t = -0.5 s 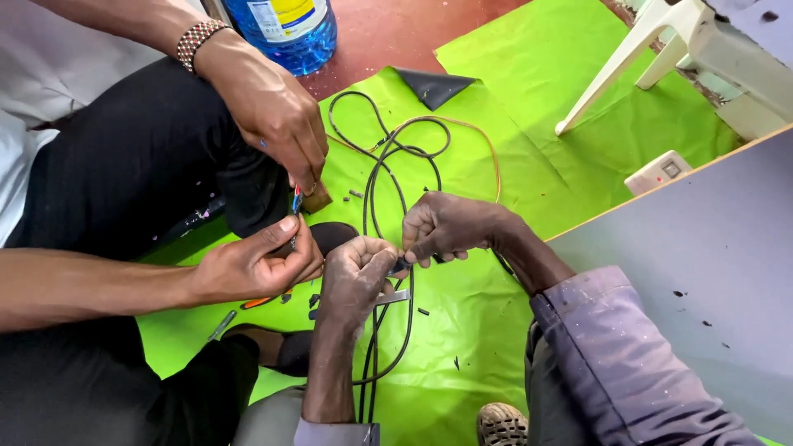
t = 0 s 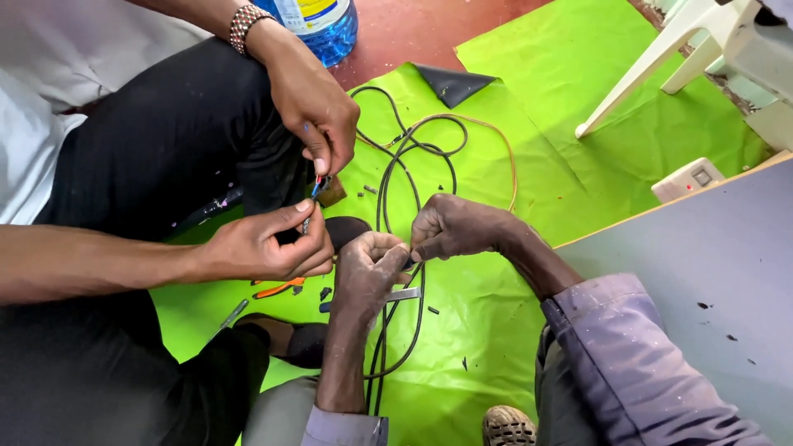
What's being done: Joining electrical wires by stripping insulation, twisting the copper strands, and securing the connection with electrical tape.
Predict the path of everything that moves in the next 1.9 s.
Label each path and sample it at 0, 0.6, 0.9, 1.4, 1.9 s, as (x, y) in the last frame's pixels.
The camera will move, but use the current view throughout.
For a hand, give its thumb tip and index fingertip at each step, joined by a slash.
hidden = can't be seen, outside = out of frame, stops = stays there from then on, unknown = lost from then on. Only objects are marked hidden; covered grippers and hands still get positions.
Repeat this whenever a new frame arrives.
black electrical tape roll: (408, 264) (414, 268) (415, 266) (415, 265) (408, 244)
left hand: (405, 251)/(403, 248) (416, 259)/(414, 250) (411, 261)/(415, 249) (406, 261)/(417, 239) (410, 253)/(405, 234)
right hand: (424, 256)/(424, 260) (427, 248)/(444, 251) (428, 244)/(440, 250) (433, 232)/(440, 242) (430, 235)/(437, 244)

